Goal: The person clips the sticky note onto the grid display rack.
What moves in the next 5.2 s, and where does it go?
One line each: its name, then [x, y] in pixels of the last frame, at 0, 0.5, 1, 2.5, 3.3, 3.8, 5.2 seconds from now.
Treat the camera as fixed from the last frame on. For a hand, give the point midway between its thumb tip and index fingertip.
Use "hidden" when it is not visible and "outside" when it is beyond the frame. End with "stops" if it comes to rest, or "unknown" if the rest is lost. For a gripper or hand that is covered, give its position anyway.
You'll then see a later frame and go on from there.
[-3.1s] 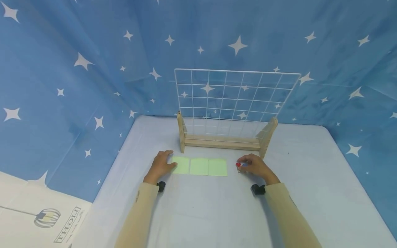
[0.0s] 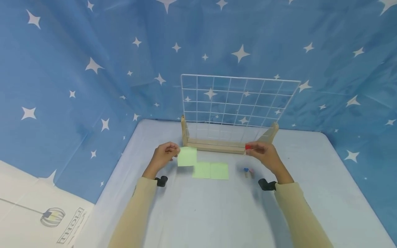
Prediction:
green sticky note: [187, 156] [189, 152] [190, 150] [194, 138] [196, 135] [198, 132] [198, 125]
red heart clothespin: [247, 148] [245, 143] [246, 140] [238, 133] [235, 127] [234, 123] [228, 111]
left hand: [182, 150] [184, 145] [185, 142] [189, 130] [191, 126] [193, 124] [193, 117]
right hand: [250, 150] [249, 144] [248, 141] [241, 133] [239, 127] [238, 124] [232, 110]

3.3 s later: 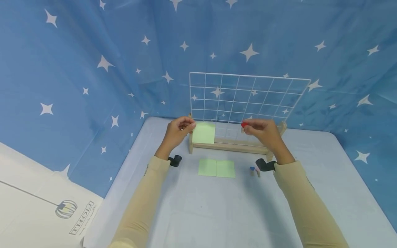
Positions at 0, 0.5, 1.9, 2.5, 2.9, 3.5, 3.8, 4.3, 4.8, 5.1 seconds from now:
green sticky note: [203, 133] [206, 131] [206, 124] [209, 121] [211, 117] [212, 109] [212, 106] [212, 103] [212, 100] [213, 99]
red heart clothespin: [243, 126] [242, 122] [236, 110] [233, 107] [232, 104] [230, 99] [227, 95] [223, 92] [220, 88] [217, 87]
left hand: [198, 124] [200, 122] [201, 115] [204, 111] [205, 107] [206, 100] [206, 97] [206, 93] [206, 91] [206, 90]
right hand: [247, 126] [246, 123] [240, 108] [237, 106] [236, 103] [234, 98] [232, 95] [228, 91] [226, 87] [223, 84]

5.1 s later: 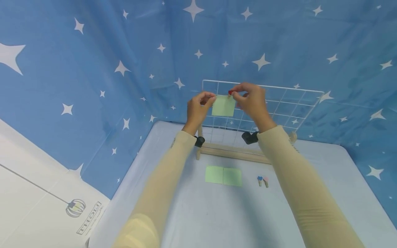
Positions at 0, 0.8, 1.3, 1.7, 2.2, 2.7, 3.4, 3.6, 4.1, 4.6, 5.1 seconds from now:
left hand: [218, 97] [218, 95] [216, 99] [221, 108] [224, 114] [229, 119] [225, 130] [223, 134] [224, 143] [220, 149] [221, 153]
right hand: [235, 92] [235, 88] [238, 97] [243, 106] [250, 115] [257, 123] [260, 135] [262, 140] [267, 148] [270, 156] [271, 162]

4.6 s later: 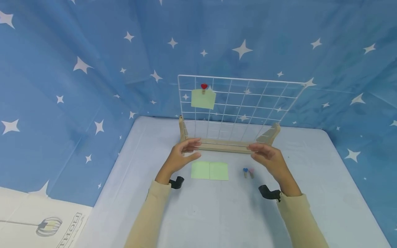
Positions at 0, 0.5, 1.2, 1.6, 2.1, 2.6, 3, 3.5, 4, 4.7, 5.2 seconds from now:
blue heart clothespin: [245, 172] [245, 172] [245, 172] [245, 172] [245, 172] [245, 172] [246, 171] [246, 171] [246, 171] [247, 168] [248, 163]
left hand: [203, 147] [204, 151] [202, 155] [202, 156] [200, 158] [197, 160] [198, 164] [197, 166] [197, 167] [197, 166] [196, 163]
right hand: [254, 151] [255, 156] [254, 159] [253, 160] [252, 163] [250, 168] [249, 169] [250, 171] [251, 173] [251, 168] [253, 164]

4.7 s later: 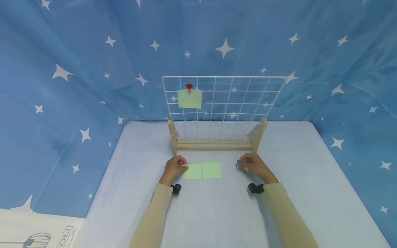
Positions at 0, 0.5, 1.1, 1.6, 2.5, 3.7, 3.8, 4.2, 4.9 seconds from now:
green sticky note: [192, 171] [192, 170] [191, 167] [193, 161] [196, 158] [200, 151] [200, 150] [201, 148] [203, 145]
blue heart clothespin: [238, 164] [240, 159] [241, 158] [244, 153] [247, 147] [247, 140] [247, 139] [248, 137] [247, 134]
left hand: [189, 167] [188, 163] [187, 161] [189, 155] [191, 152] [195, 144] [195, 143] [195, 140] [197, 137]
right hand: [242, 164] [244, 160] [244, 157] [247, 153] [250, 147] [250, 139] [250, 139] [251, 137] [250, 133]

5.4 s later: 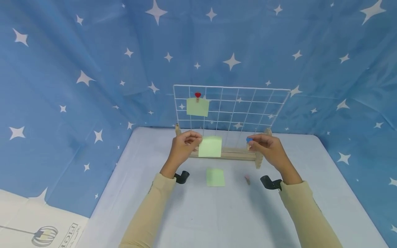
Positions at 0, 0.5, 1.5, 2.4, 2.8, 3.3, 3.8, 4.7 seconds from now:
green sticky note: [210, 147] [211, 144] [214, 140] [218, 135] [220, 134] [223, 134] [223, 129] [223, 123]
blue heart clothespin: [249, 141] [248, 139] [246, 133] [244, 129] [245, 128] [243, 127] [244, 124] [244, 115]
left hand: [205, 139] [206, 137] [209, 131] [214, 127] [215, 125] [218, 125] [219, 121] [218, 114]
right hand: [252, 142] [251, 139] [250, 133] [249, 129] [249, 127] [248, 126] [248, 123] [249, 114]

